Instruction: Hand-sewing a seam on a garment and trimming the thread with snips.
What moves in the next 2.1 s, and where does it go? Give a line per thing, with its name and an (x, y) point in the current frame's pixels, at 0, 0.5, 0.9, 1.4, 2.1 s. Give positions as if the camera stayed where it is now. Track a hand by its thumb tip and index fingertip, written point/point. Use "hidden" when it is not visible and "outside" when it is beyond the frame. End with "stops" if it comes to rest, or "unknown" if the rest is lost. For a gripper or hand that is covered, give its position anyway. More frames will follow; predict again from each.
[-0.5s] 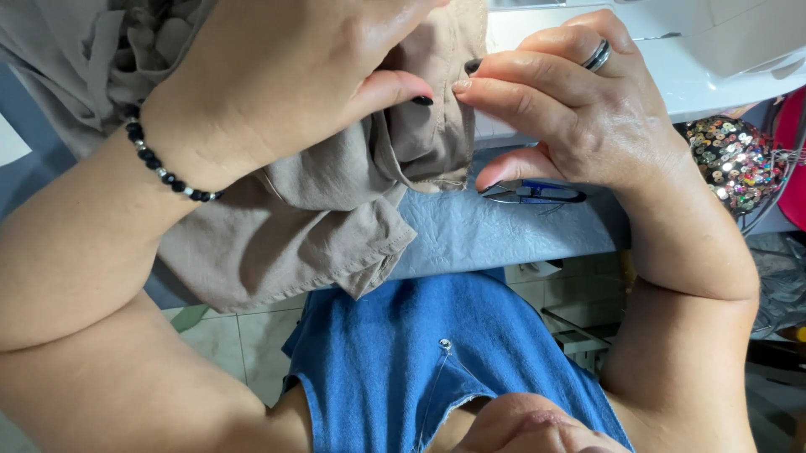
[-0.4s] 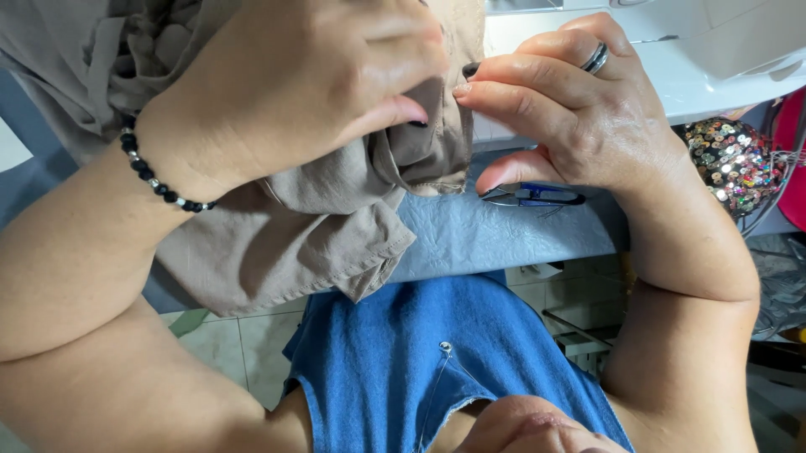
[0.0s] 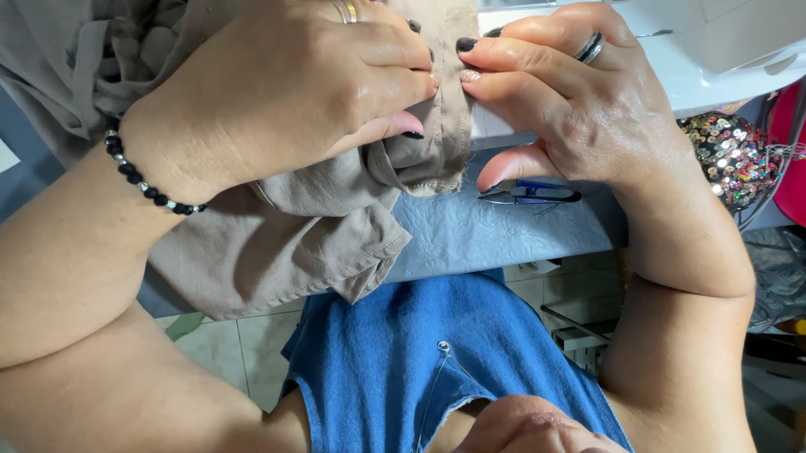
beige garment: (327, 179) (329, 184) (329, 188) (328, 198) (330, 198)
left hand: (415, 116)/(430, 75) (412, 127)/(415, 103) (409, 139)/(415, 113) (407, 157)/(426, 127) (403, 162)/(400, 133)
right hand: (479, 190)/(470, 79) (483, 182)/(472, 87) (485, 190)/(480, 92) (481, 201)/(485, 106) (491, 192)/(492, 105)

